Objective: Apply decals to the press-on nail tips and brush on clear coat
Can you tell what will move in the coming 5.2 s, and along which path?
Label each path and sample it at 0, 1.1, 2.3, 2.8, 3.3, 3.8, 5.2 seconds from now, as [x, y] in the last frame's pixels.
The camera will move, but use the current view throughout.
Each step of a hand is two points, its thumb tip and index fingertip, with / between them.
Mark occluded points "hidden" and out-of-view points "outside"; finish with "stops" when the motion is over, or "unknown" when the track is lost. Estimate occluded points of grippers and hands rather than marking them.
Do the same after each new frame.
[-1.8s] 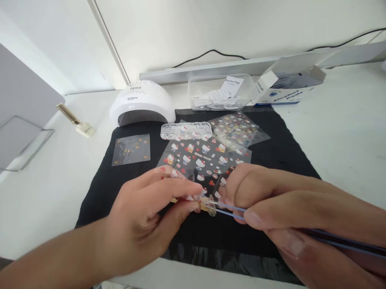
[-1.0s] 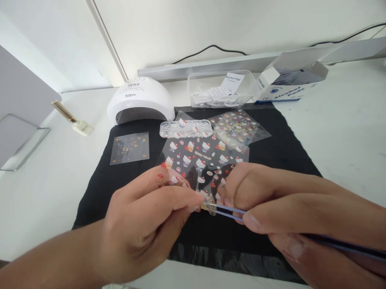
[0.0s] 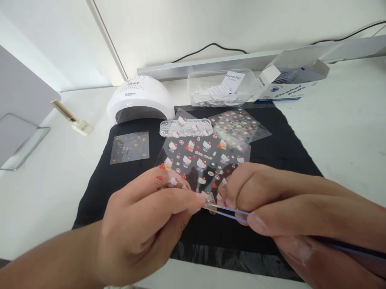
blue tweezers: hidden hidden hidden hidden [305, 192] [270, 181] [263, 182]
Hello Kitty decal sheet: [203, 161] [202, 162] [191, 166] [160, 136] [166, 143] stops
wooden holder with press-on nail tips: [193, 204] [193, 204] [193, 204] [193, 204] [193, 204] [183, 193] [184, 190]
left hand: [181, 200]/[205, 205] [188, 200]/[206, 204] [183, 195]/[189, 182] [159, 152]/[158, 141] [174, 193]/[177, 178] [193, 200]/[193, 199] [191, 203]/[194, 200]

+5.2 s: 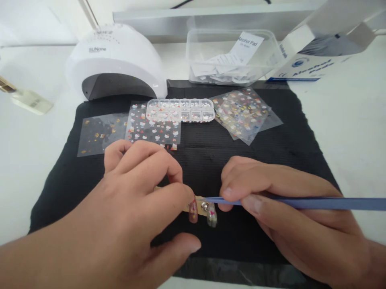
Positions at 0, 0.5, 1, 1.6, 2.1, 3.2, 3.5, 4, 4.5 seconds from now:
blue tweezers: [308, 203] [309, 202] [309, 194] [349, 172] [369, 172] [359, 170] [364, 172] [375, 168] outside
left hand: [185, 214]/[188, 209] [183, 217]/[193, 215] [182, 211]/[187, 219] [186, 223]/[205, 214] [184, 221]/[206, 212] [201, 200]/[198, 209] [207, 200]/[199, 208] [190, 218]/[185, 219] [177, 200]/[172, 201]
right hand: [236, 190]/[226, 208] [237, 193]/[225, 208] [238, 185]/[234, 199] [257, 161]/[263, 169] [255, 160]/[263, 170] [252, 157]/[255, 168] [255, 153]/[256, 169] [263, 153]/[267, 165] [275, 147]/[269, 154]

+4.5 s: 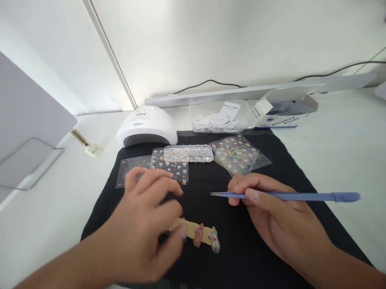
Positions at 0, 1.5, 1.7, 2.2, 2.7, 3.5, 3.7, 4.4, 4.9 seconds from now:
blue tweezers: [286, 197] hidden hidden hidden hidden hidden hidden outside outside
Hello Kitty decal sheet: [169, 167] [189, 189] [199, 199] [207, 221] [196, 264] [198, 248] [197, 244] [202, 260] [205, 269]
left hand: [182, 220]/[180, 221] [168, 197]/[176, 199] [175, 208]/[186, 212] [178, 218]/[168, 166] [203, 267]/[209, 215] [200, 250]/[209, 253] [198, 254]/[204, 256] [190, 261]/[199, 275] [188, 261]/[197, 279]

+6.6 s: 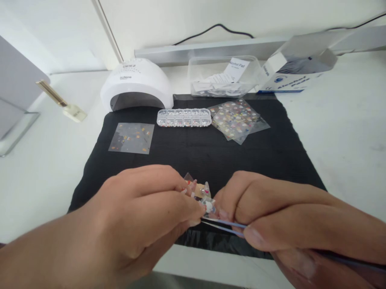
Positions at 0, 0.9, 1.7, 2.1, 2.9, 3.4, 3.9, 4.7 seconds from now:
blue tweezers: hidden hidden hidden hidden [257, 168] [215, 160] [206, 156] [209, 158]
Hello Kitty decal sheet: [205, 210] [196, 207] [144, 138] stops
wooden holder with press-on nail tips: [179, 187] [179, 187] [179, 187] [176, 186] [167, 182] [169, 175] [168, 171] [167, 170]
small red nail decal: hidden hidden [209, 185] [205, 181] [163, 166] [158, 166] [158, 164] [160, 167]
left hand: [186, 205]/[195, 226] [186, 205]/[203, 204] [129, 112]/[119, 87] [154, 193]/[167, 168] [158, 185]/[163, 169] [161, 182]/[161, 176] [158, 181]/[161, 167] [152, 183]/[152, 173]

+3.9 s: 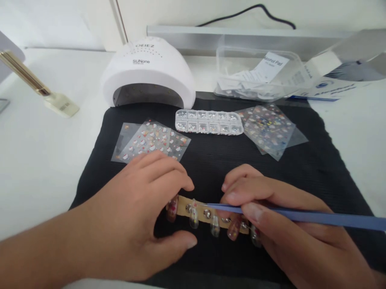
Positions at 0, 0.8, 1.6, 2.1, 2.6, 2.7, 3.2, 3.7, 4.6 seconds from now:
blue tweezers: [305, 217] [301, 216] [302, 215] [303, 215] [307, 215] [313, 213] [337, 187] [354, 189] [363, 189]
wooden holder with press-on nail tips: [213, 217] [214, 218] [214, 217] [214, 218] [215, 219] [216, 218] [223, 222] [234, 232] [238, 237]
left hand: [186, 219]/[191, 199] [177, 222]/[182, 213] [182, 225]/[192, 210] [179, 227]/[190, 219] [179, 229]/[187, 222] [179, 229]/[187, 224] [174, 204]/[196, 217] [176, 192]/[203, 204] [179, 199]/[201, 221]
right hand: [230, 198]/[223, 206] [231, 199]/[226, 209] [231, 198]/[224, 205] [234, 201]/[227, 212] [239, 199]/[238, 211] [248, 196]/[249, 208] [266, 171]/[272, 176] [275, 165]/[277, 178] [273, 165]/[284, 175]

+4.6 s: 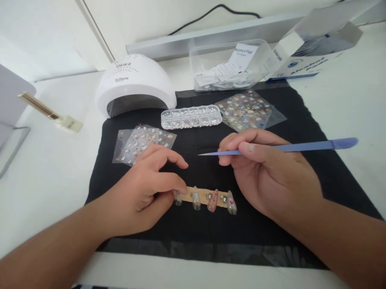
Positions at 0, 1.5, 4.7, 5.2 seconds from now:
blue tweezers: [282, 149] [238, 171] [233, 171] [233, 171]
left hand: [165, 182]/[184, 198] [158, 202]/[155, 198] [40, 123]/[46, 132] [77, 127]/[72, 125]
right hand: [230, 143]/[234, 149] [233, 146]/[224, 153] [385, 90]/outside [332, 102]/outside

